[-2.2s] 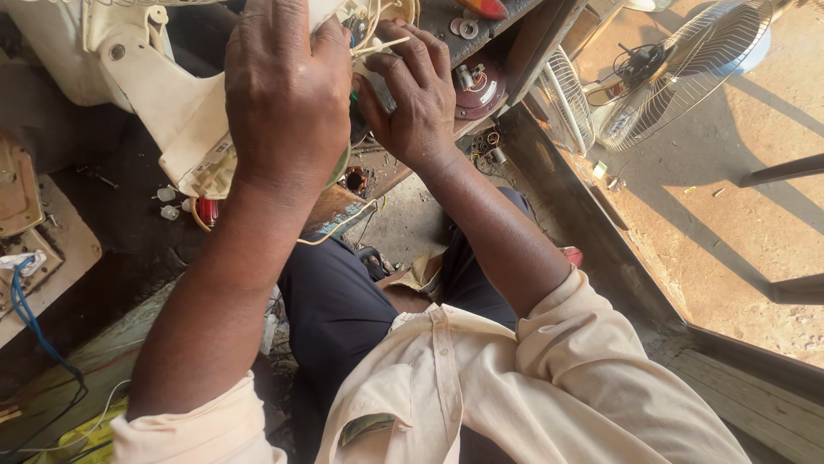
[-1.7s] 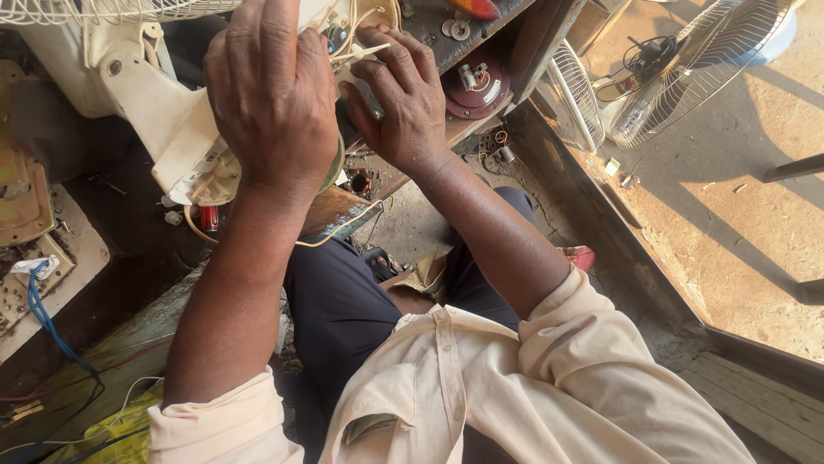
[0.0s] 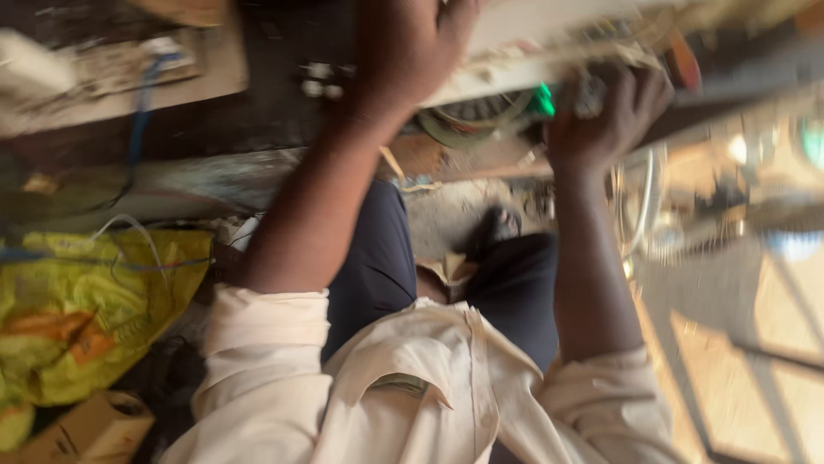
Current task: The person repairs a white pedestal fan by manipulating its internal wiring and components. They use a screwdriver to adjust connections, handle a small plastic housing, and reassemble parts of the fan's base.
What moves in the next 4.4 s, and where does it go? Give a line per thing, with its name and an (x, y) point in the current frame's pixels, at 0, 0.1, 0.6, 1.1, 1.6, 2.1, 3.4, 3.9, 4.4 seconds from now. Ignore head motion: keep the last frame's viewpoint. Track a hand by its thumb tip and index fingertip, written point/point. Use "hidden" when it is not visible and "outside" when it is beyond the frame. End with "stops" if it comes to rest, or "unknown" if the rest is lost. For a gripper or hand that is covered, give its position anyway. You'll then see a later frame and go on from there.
white plastic fan with wire cage and open base: (496, 26) (444, 0) outside outside outside (462, 2) (528, 48) (496, 50) (471, 15)
left hand: outside/(460, 7) outside outside/(416, 3) outside outside outside unknown
right hand: (578, 64)/(598, 64) (575, 65)/(594, 64) (576, 70)/(590, 70) (571, 69)/(584, 70) (583, 66)/(598, 61) (590, 69)/(604, 67) (667, 54)/(673, 57) (617, 41)/(621, 52) (590, 68)/(607, 69)

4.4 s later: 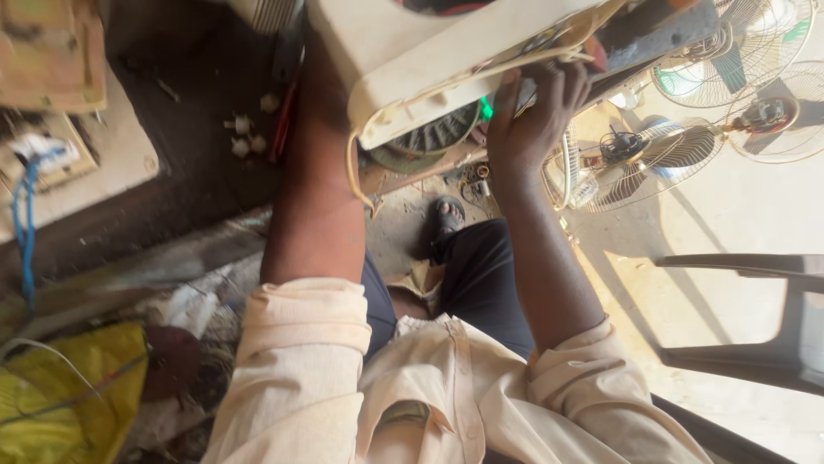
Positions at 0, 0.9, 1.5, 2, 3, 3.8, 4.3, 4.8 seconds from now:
white plastic fan with wire cage and open base: (380, 39) (396, 43) (348, 70) (350, 27) (350, 3) (346, 9) (344, 15) (336, 7)
right hand: (513, 70)/(528, 67) (512, 106)/(527, 104) (403, 65)/(408, 15) (369, 69)/(383, 29) (533, 77)/(541, 71) (507, 65)/(561, 45) (505, 76)/(560, 55) (503, 71)/(534, 44)

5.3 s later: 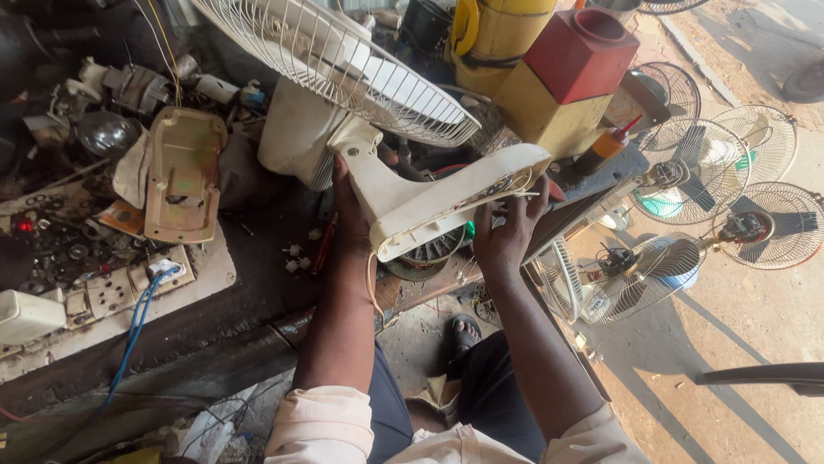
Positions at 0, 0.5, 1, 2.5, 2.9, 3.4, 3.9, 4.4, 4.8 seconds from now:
left hand: (332, 159)/(375, 152) (332, 155)/(377, 151) (330, 154)/(377, 149) (325, 162)/(366, 149) (324, 159)/(365, 146) (323, 157)/(365, 146) (327, 158)/(368, 145) (336, 172)/(360, 157) (469, 211)/(456, 157)
right hand: (487, 201)/(505, 181) (487, 201)/(504, 186) (486, 199)/(501, 190) (493, 210)/(569, 151) (496, 203)/(559, 149) (490, 209)/(561, 152) (427, 242)/(466, 208) (419, 253)/(434, 229) (444, 237)/(464, 219)

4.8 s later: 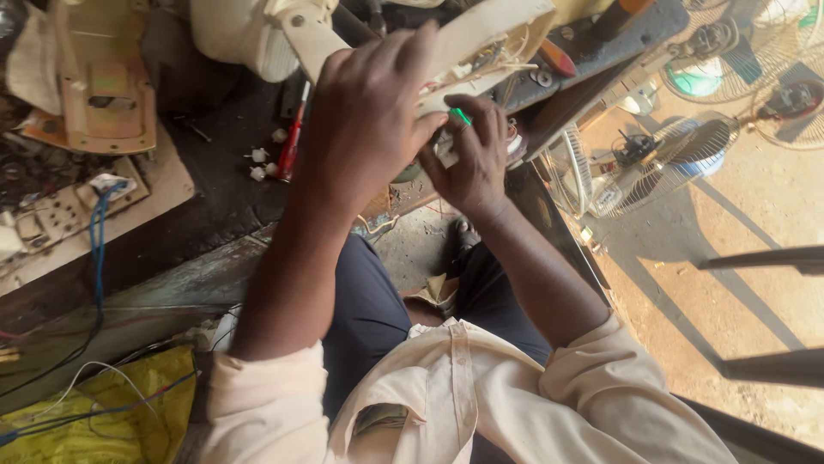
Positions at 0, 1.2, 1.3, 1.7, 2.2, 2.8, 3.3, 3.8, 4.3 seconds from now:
left hand: (441, 103)/(418, 26) (452, 91)/(435, 10) (451, 92)/(436, 8) (456, 92)/(432, 34) (456, 98)/(426, 49) (424, 40)/(410, 41) (391, 17)/outside (379, 26)/(376, 22) (382, 29)/(380, 34)
right hand: (419, 139)/(440, 115) (486, 90)/(555, 8) (486, 88)/(553, 7) (488, 77)/(544, 4) (468, 90)/outside (464, 93)/(527, 3) (464, 91)/(531, 4) (467, 91)/(532, 10) (470, 88)/outside

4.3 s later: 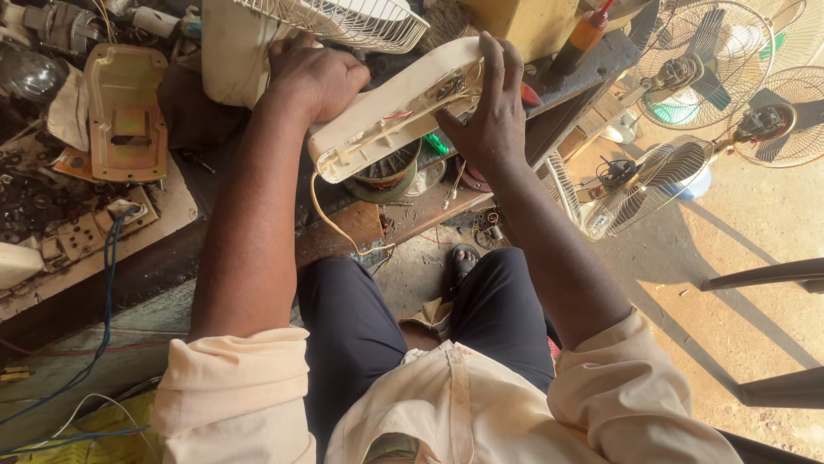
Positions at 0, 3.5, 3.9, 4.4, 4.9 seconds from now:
white plastic fan with wire cage and open base: (306, 75) (345, 106) (329, 89) (318, 90) (317, 89)
right hand: (442, 116)/(488, 36) (461, 114)/(511, 36) (455, 120)/(504, 42) (459, 118)/(499, 43) (469, 110)/(499, 42)

